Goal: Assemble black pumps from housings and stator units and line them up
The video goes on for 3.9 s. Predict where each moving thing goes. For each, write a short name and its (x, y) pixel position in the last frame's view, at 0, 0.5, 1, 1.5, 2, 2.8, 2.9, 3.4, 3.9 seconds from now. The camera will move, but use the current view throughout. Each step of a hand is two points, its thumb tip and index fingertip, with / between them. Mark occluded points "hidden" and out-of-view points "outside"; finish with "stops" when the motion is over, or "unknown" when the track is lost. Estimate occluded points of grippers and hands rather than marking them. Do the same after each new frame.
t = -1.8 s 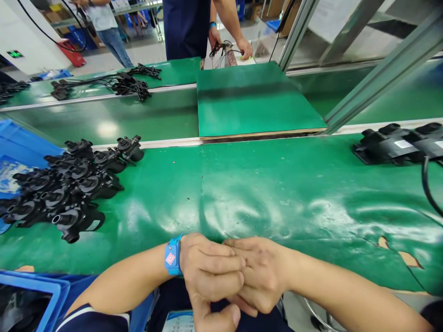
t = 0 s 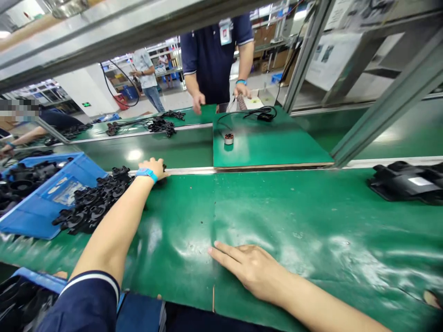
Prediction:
black pump housing: (161, 169) (191, 196) (190, 208) (193, 216) (206, 215) (205, 223) (204, 223) (199, 221) (188, 228)
stator unit with cable and control box: (228, 139) (228, 139) (221, 134) (205, 175) (210, 265) (182, 221) (184, 222) (222, 220) (255, 182)
left hand: (169, 174)/(162, 163) (195, 201)/(188, 183) (189, 203)/(191, 193) (198, 213)/(191, 203) (215, 222)/(198, 216) (217, 229)/(205, 206) (214, 228)/(205, 209) (210, 231)/(197, 215) (200, 225)/(193, 219)
right hand: (232, 262)/(210, 251) (235, 160)/(236, 154) (229, 141)/(228, 137) (215, 181)/(223, 184) (236, 269)/(227, 266) (212, 229)/(206, 225) (210, 228)/(206, 226) (255, 208)/(260, 208) (253, 314)/(244, 302)

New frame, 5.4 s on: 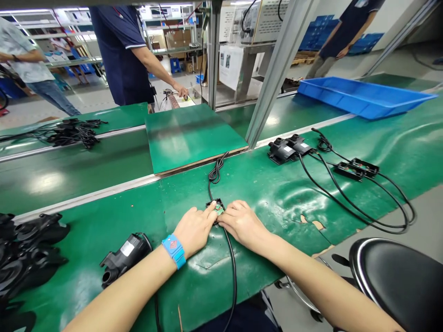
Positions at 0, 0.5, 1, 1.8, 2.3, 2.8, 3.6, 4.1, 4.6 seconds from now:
black pump housing: (126, 258) (133, 252) (139, 246) (248, 165) (245, 169) stops
stator unit with cable and control box: (217, 210) (214, 209) (272, 187) (322, 194) (324, 196) (324, 196) (324, 196) hidden hidden
black pump housing: (45, 229) hidden hidden hidden hidden hidden hidden (47, 234) (146, 242)
left hand: (209, 222)/(212, 221) (166, 227)/(176, 217) (133, 248)/(140, 227) (244, 165)/(256, 162) (217, 212)/(220, 194) unknown
right hand: (219, 221)/(218, 221) (208, 234)/(220, 210) (279, 199)/(278, 187) (325, 209)/(324, 196) (271, 207)/(272, 195) (270, 206)/(274, 195) (269, 209)/(268, 198) (171, 244)/(166, 229) (164, 260)/(159, 232)

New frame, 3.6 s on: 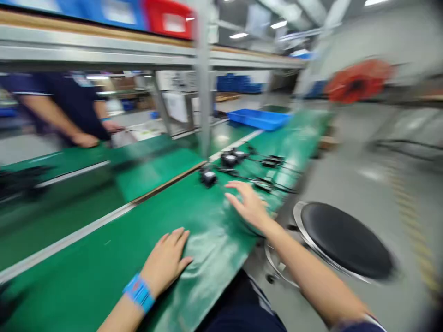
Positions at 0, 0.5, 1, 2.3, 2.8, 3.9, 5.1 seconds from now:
black pump housing: hidden outside (115, 276) (128, 307) (134, 304) (134, 263) (148, 261)
left hand: (190, 254)/(187, 232) (26, 328)/outside (135, 272)/(128, 253) (125, 284)/(126, 283) (134, 273)/(129, 281) (128, 251)/(136, 253) (166, 278)/(141, 246)
right hand: (227, 196)/(225, 190) (159, 263)/(151, 252) (156, 278)/(145, 253) (151, 275)/(143, 293) (149, 281)/(145, 298) (159, 280)/(151, 238) (158, 235)/(146, 238)

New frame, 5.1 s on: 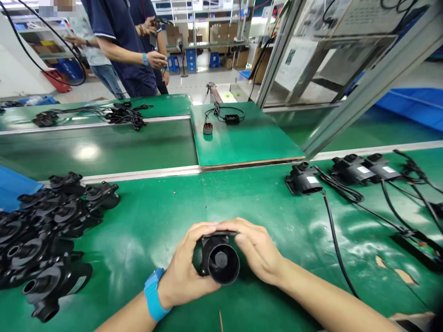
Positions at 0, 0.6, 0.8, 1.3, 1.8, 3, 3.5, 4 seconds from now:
black pump housing: (221, 257) (199, 231) (201, 231) (201, 232) (191, 246) (182, 246) (175, 253) (175, 253)
stator unit with cable and control box: (208, 129) (205, 128) (208, 140) (233, 234) (192, 264) (251, 186) (256, 197) (258, 245)
left hand: (225, 275)/(212, 228) (205, 243)/(195, 216) (206, 244)/(196, 216) (211, 241)/(194, 218) (212, 248)/(188, 233) (185, 239)/(188, 233) (239, 223)/(231, 202) (235, 216)/(233, 231)
right hand: (234, 229)/(218, 221) (204, 132)/(206, 128) (204, 146)/(210, 146) (254, 247)/(241, 234) (211, 267)/(204, 249) (261, 193)/(261, 180) (240, 203)/(256, 187) (247, 250)/(248, 215)

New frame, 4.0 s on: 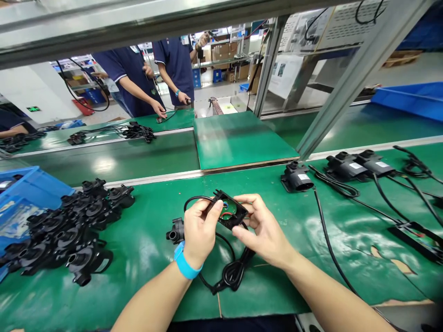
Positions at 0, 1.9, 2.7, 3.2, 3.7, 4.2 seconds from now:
black pump housing: (177, 231) (176, 215) (214, 199) (277, 179) stops
stator unit with cable and control box: (227, 210) outside (392, 240) (398, 238) (408, 245) (408, 245)
left hand: (222, 201)/(222, 215) (207, 268)/(208, 256) (215, 211)/(215, 192) (279, 191)/(281, 171) (319, 279)/(308, 239) outside/(192, 268)
right hand: (231, 227)/(234, 202) outside (375, 244)/(371, 229) (387, 249)/(376, 234) (285, 280)/(277, 272) (173, 314)/(173, 303)

